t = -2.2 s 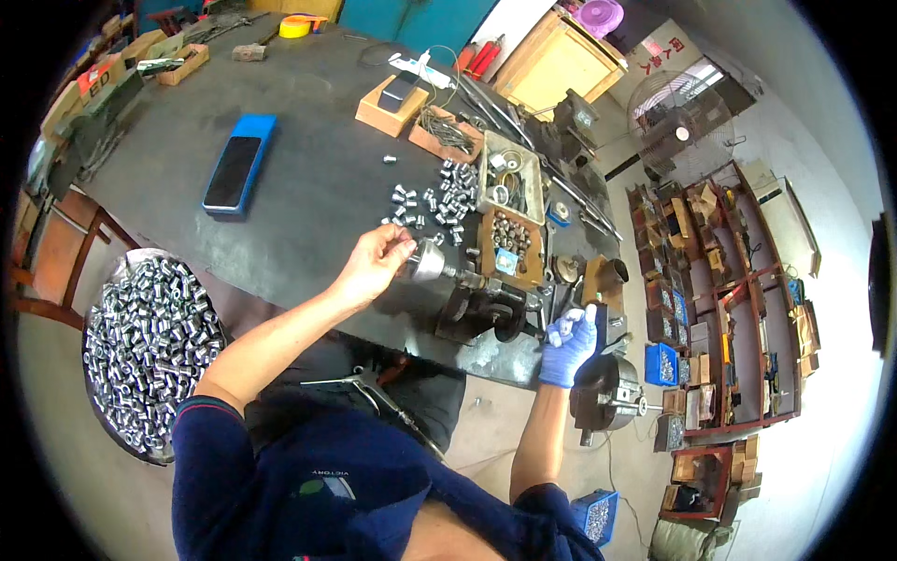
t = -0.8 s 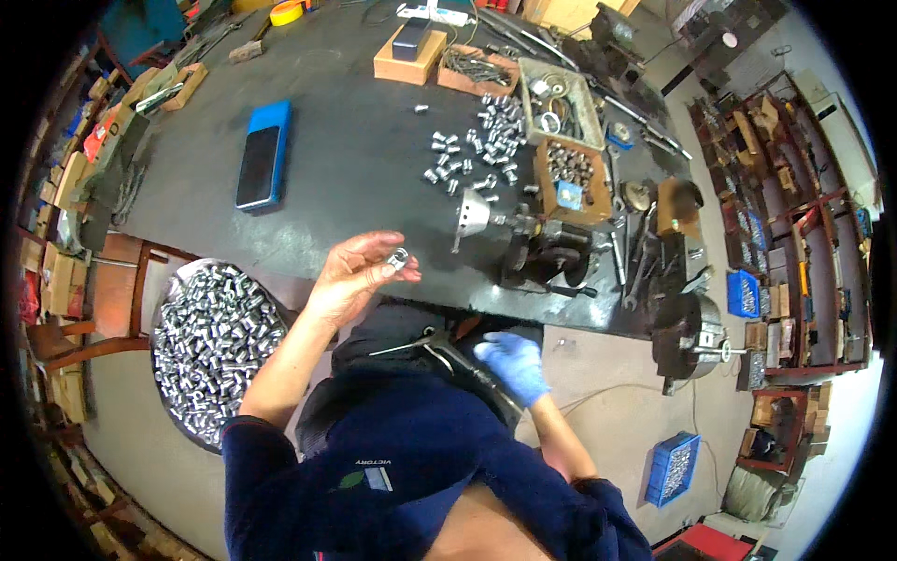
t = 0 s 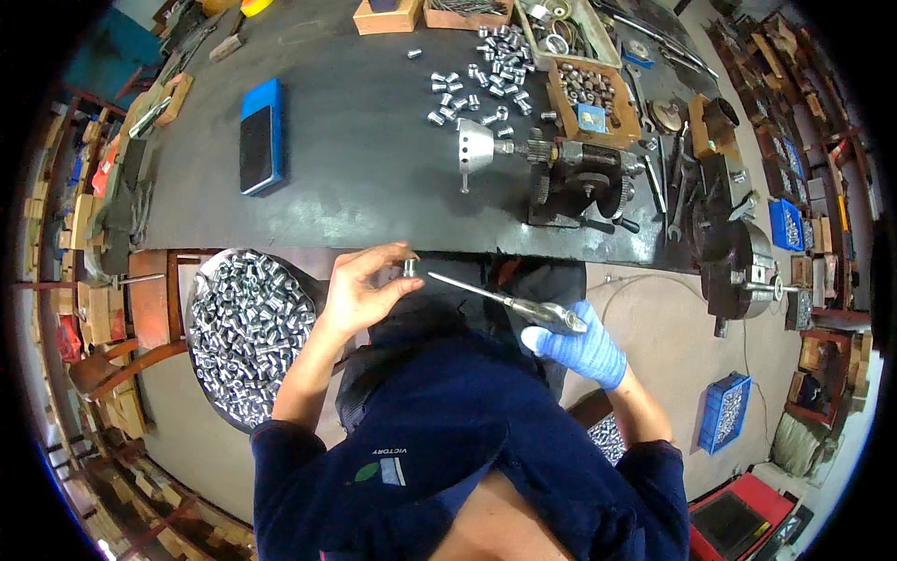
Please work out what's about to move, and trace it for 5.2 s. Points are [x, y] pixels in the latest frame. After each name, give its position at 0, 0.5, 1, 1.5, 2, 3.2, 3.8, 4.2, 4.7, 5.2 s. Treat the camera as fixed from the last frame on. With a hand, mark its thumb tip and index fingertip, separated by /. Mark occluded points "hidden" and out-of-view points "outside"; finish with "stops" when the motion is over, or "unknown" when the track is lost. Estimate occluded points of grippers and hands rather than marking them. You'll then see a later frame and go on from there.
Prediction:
metal air blow gun: [530, 309] [519, 306] [521, 299] [517, 315] [516, 316] [408, 252] [269, 257] [419, 270] [424, 263] [430, 259]
tapping machine crank handle: [626, 224] [626, 224] [626, 224] [626, 224] [626, 224] [626, 224] [626, 224] [626, 224] [637, 200] [682, 167]
small silver metal fitting: [409, 266] [406, 268] [391, 271] [420, 302] [434, 283] [412, 182] stops
left hand: [412, 275]/[407, 261] [400, 250]/[410, 260] [405, 247]/[408, 252] [405, 266]/[414, 271] [424, 274]/[436, 274] [465, 315]/[445, 262] [314, 273]/[321, 235] [427, 304]/[422, 287] [427, 292]/[415, 283] [432, 292]/[423, 271]
right hand: [527, 340]/[530, 326] [512, 330]/[521, 329] [512, 324]/[519, 315] [509, 341]/[517, 334] [510, 338]/[523, 331] [384, 290]/[417, 251] [561, 292]/[564, 272] [666, 211]/[650, 206] [647, 162]/[633, 159] [718, 138]/[698, 141]

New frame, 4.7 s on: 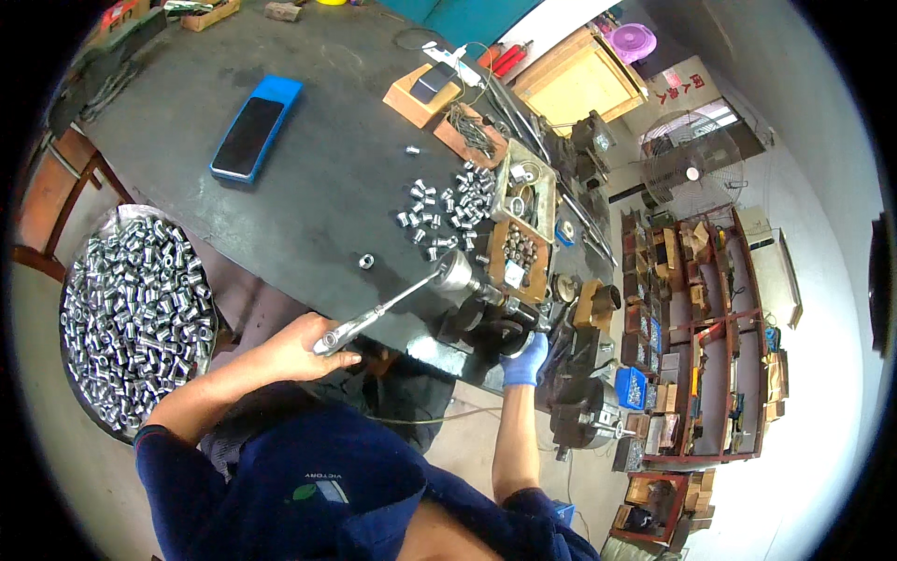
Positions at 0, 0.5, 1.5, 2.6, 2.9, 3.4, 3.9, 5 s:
metal air blow gun: [345, 334] [345, 332] [346, 311] [353, 377] stops
tapping machine crank handle: [524, 345] [574, 333] [516, 356] [516, 356] [516, 356] [516, 356] [523, 355] [545, 312]
left hand: [356, 362]/[344, 349] [357, 363]/[351, 342] [383, 353]/[368, 334] [375, 272]/[377, 257] [398, 264]/[390, 253] [400, 233]/[396, 227] [436, 259]/[439, 254] [434, 267]/[440, 256]
right hand: [540, 319]/[530, 314] [608, 319]/[593, 318] [418, 394]/[417, 366] [422, 410]/[416, 397] [433, 408]/[429, 394] [462, 411]/[458, 397] [551, 343]/[536, 335] [569, 297]/[555, 297]

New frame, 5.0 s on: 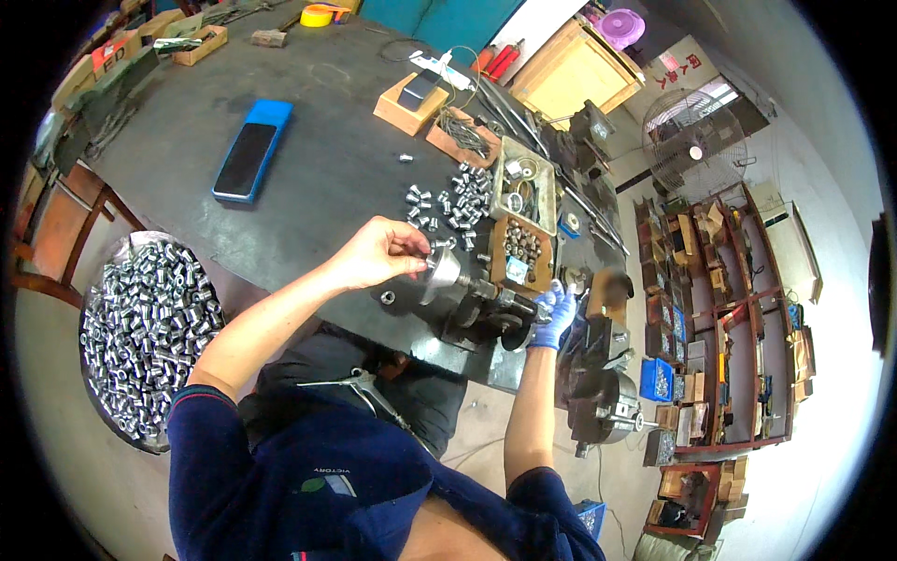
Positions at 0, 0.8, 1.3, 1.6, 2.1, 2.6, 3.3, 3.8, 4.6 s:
tapping machine crank handle: [551, 304] [577, 331] [559, 294] [575, 346] [530, 356] [529, 357] [527, 358] [528, 359] [577, 328]
small silver metal fitting: [387, 297] [387, 297] [387, 297] [387, 297] hidden hidden hidden [421, 259] [422, 261]
small silver metal fitting: [428, 262] [424, 261] [346, 252] hidden hidden hidden hidden hidden hidden
left hand: [423, 266]/[428, 256] [424, 262]/[424, 255] [337, 250]/[338, 243] [167, 277]/[159, 261] [398, 295]/[387, 285] [368, 288]/[370, 280] [358, 300]/[356, 282] [425, 265]/[427, 253] [424, 268]/[427, 264]
right hand: [574, 287]/[559, 288] [609, 316]/[590, 313] [583, 281]/[566, 284] [609, 335]/[591, 326] [557, 342]/[542, 339] [557, 345]/[540, 341] [557, 343]/[541, 341] [559, 342]/[542, 339] [611, 311]/[587, 309]

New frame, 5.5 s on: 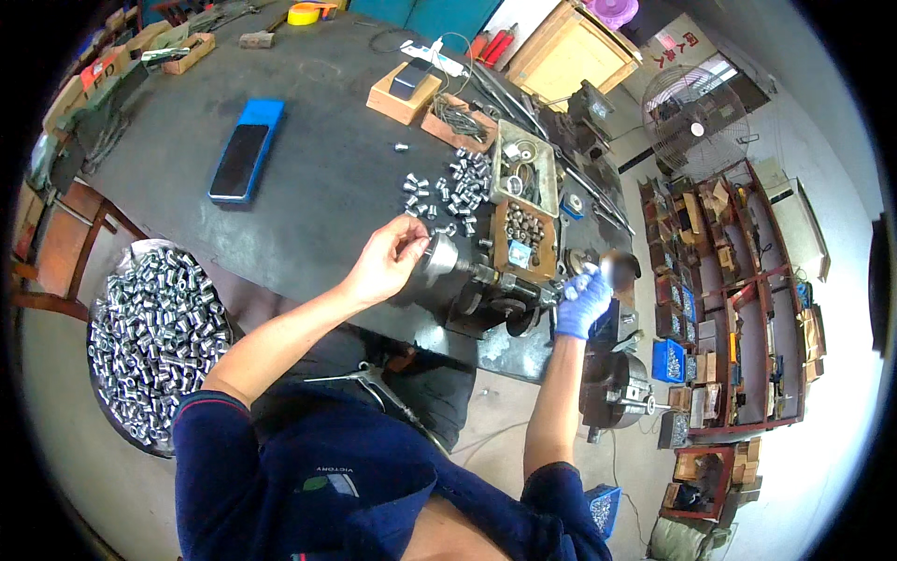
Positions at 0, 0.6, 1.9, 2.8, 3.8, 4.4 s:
tapping machine crank handle: [580, 286] [550, 293] [580, 315] [581, 310] [535, 328] [536, 335]
left hand: [425, 244]/[425, 241] [429, 238]/[428, 238] [433, 235]/[420, 249] [423, 232]/[414, 256] [318, 238]/[317, 230] [412, 247]/[409, 241]
right hand: [607, 267]/[592, 270] [555, 271]/[545, 276] [610, 298]/[596, 301] [612, 295]/[595, 300] [557, 310]/[546, 316] [559, 316]/[545, 321]

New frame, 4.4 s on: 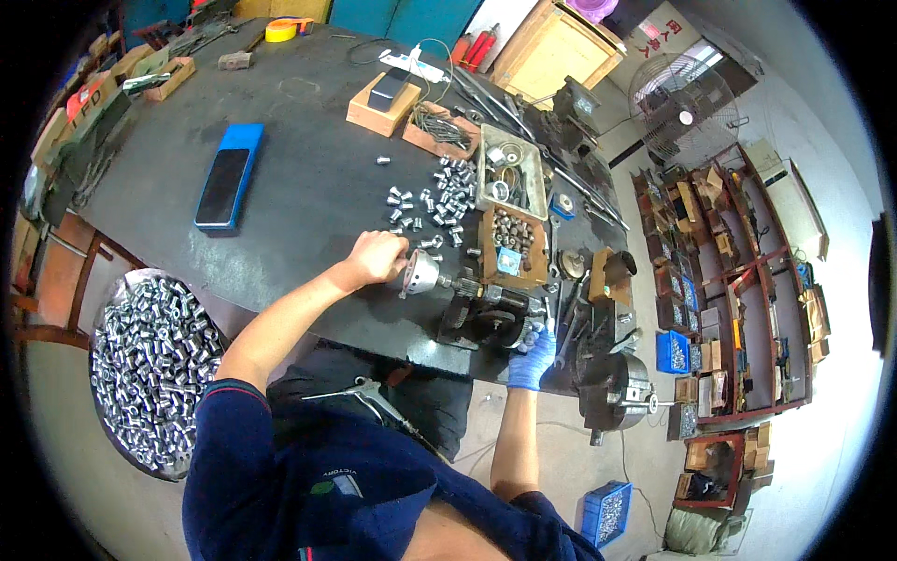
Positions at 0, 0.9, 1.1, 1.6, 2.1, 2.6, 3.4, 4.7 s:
tapping machine crank handle: [531, 341] [550, 354] [574, 322] [537, 311] [564, 285] [528, 331] [530, 330] [538, 350]
left hand: [400, 261]/[396, 255] [408, 270]/[412, 258] [402, 270]/[403, 261] [405, 274]/[407, 264] [398, 262]/[396, 258] [391, 261]/[389, 254] [292, 257]/[291, 247] [405, 268]/[412, 257]
right hand: [554, 321]/[539, 326] [584, 332]/[562, 337] [608, 301]/[586, 307] [544, 284]/[534, 285] [586, 268]/[573, 275] [549, 310]/[537, 316] [552, 312]/[539, 319] [569, 331]/[549, 337]

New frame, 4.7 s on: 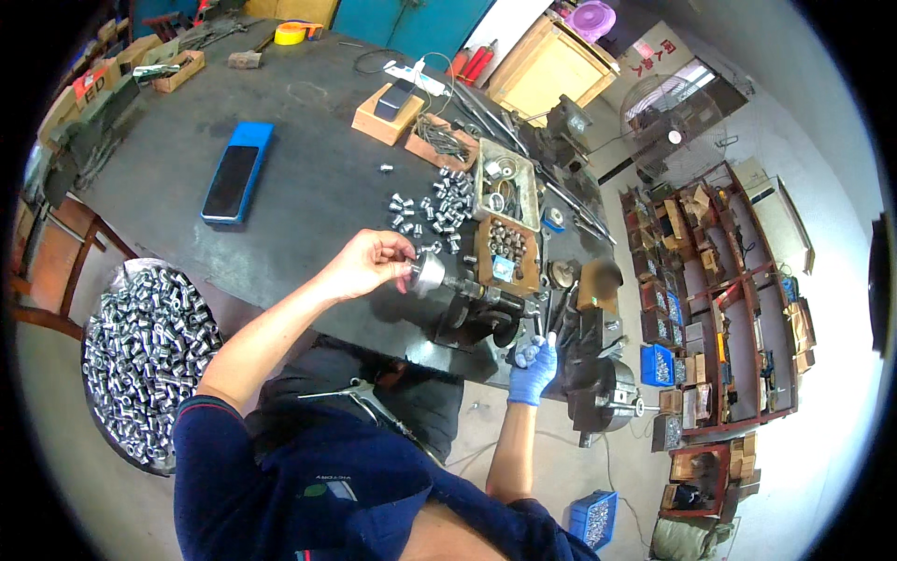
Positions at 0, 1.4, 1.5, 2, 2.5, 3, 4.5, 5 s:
tapping machine crank handle: [528, 355] [565, 314] [559, 340] [550, 290] [523, 353] [522, 350] [561, 307] [524, 340]
small silver metal fitting: [412, 268] [407, 268] [407, 269] [324, 258] hidden hidden hidden hidden
left hand: [409, 270]/[415, 260] [407, 265]/[407, 262] [405, 265]/[405, 263] [315, 257]/[315, 253] [126, 330]/[116, 321] [412, 260]/[406, 256] [406, 278]/[414, 264] [409, 273]/[415, 264]
right hand: [558, 337]/[540, 342] [592, 299]/[578, 299] [589, 321]/[568, 324] [571, 273]/[558, 281] [554, 335]/[538, 338] [550, 334]/[534, 337] [595, 286]/[576, 292] [543, 321]/[532, 321]

